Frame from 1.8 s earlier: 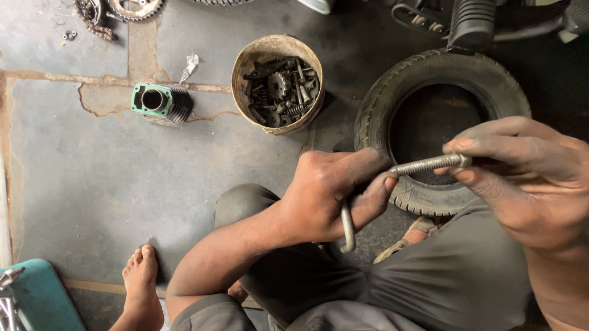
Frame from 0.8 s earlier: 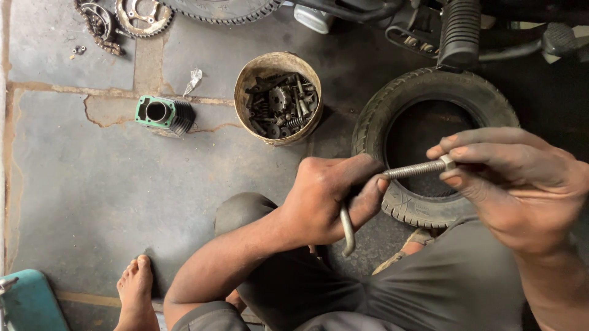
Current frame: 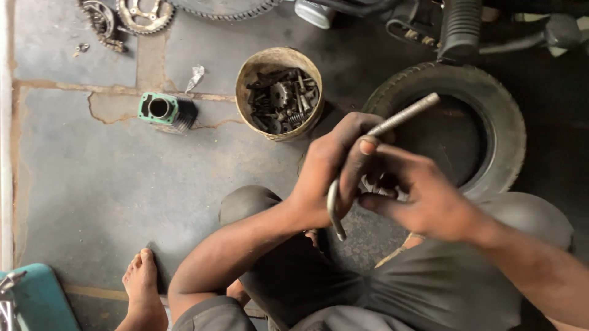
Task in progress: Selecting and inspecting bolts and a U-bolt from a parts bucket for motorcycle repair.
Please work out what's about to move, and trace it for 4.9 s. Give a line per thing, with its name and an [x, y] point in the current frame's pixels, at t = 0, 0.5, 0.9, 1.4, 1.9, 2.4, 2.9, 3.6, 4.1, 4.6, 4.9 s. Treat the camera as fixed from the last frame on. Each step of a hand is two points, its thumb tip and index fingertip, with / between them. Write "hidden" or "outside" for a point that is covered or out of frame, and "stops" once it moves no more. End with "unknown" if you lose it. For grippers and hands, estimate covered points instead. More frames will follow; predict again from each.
long threaded steel bolt: [400, 118] [342, 87] [378, 97] [409, 139] [403, 140] [434, 177] [417, 157] [386, 117] [353, 86] [346, 81] [341, 80]
steel U-bolt: [333, 202] [398, 147] [380, 149] [389, 179] [382, 187] [407, 167] [397, 184] [381, 177] [366, 146] [363, 145] [361, 144]
small hex nut: hidden hidden hidden hidden hidden hidden hidden hidden [432, 121] [414, 152] [417, 161]
left hand: [372, 139]/[382, 137] [376, 135]/[347, 120] [361, 121]/[358, 124] [391, 163]/[374, 164] [388, 165]/[369, 167] [405, 177]/[378, 175] [399, 176]/[374, 170] [373, 144]/[370, 155] [349, 116]/[352, 130] [342, 111]/[342, 130] [341, 110]/[341, 134]
right hand: [369, 197]/[359, 169] [407, 160]/[395, 156] [411, 144]/[410, 126] [434, 158]/[426, 145] [447, 159]/[425, 167] [448, 121]/[442, 173] [448, 121]/[448, 175] [434, 146]/[434, 158] [442, 124]/[422, 111] [421, 157]/[414, 144] [427, 159]/[423, 148]

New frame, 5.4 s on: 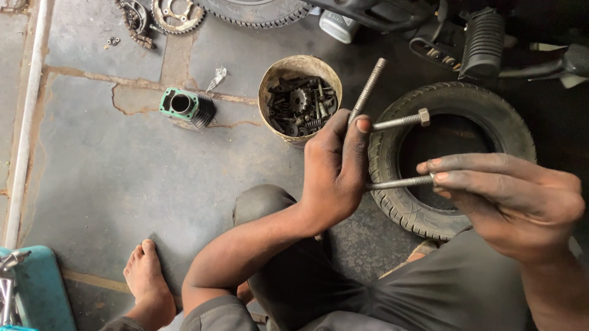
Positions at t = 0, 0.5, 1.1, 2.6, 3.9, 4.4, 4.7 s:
long threaded steel bolt: [366, 92] [367, 92] [375, 94] [369, 91] [366, 88] [380, 91] [384, 91]
small hex nut: [433, 178] [437, 182] [443, 189] [435, 177] [429, 179] hidden hidden
left hand: [364, 119]/[361, 145] [364, 118]/[360, 148] [371, 123]/[372, 149] [365, 120]/[363, 144] [359, 118]/[361, 141] [371, 122]/[365, 137] [371, 121]/[365, 137]
right hand: [440, 179]/[445, 171] [438, 182]/[442, 170] [433, 185]/[440, 171] [438, 178]/[440, 164] [421, 179]/[426, 157] [436, 164]/[427, 181] [441, 160]/[425, 192]

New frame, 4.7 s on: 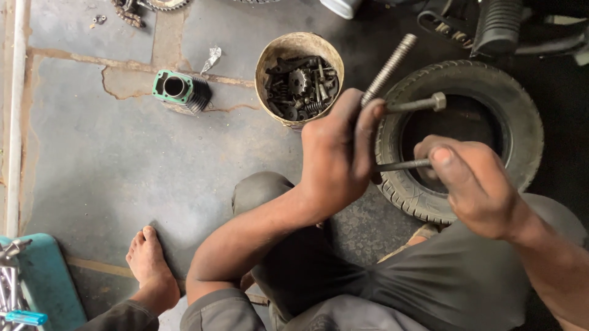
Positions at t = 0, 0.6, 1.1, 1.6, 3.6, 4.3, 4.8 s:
long threaded steel bolt: [387, 70] [429, 117] [421, 131] [435, 122] [427, 170] [417, 156] [298, 138]
steel U-bolt: [388, 138] [391, 167] [385, 118] [381, 117] [399, 129] [387, 128] [276, 136]
left hand: [373, 103]/[366, 121] [415, 142]/[393, 137] [412, 149]/[392, 108] [417, 145]/[412, 103] [414, 177]/[410, 160] [410, 163]/[396, 160] [228, 151]/[274, 164]
right hand: [446, 144]/[429, 178] [465, 114]/[441, 100] [442, 133]/[431, 130] [482, 117]/[444, 137] unknown

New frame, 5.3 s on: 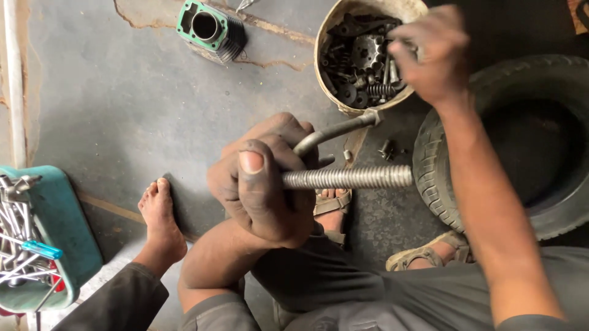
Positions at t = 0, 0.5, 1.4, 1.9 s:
long threaded steel bolt: [342, 178] [318, 170] [348, 152] [376, 154]
steel U-bolt: [322, 138] [293, 126] [317, 117] [336, 114]
left hand: [249, 155]/[289, 179] [226, 135]/[279, 172] [269, 131]/[307, 157] [298, 126]/[323, 160]
right hand: [397, 39]/[398, 39] [379, 44]/[380, 18] [439, 13]/[428, 9] [375, 51]/[364, 40]

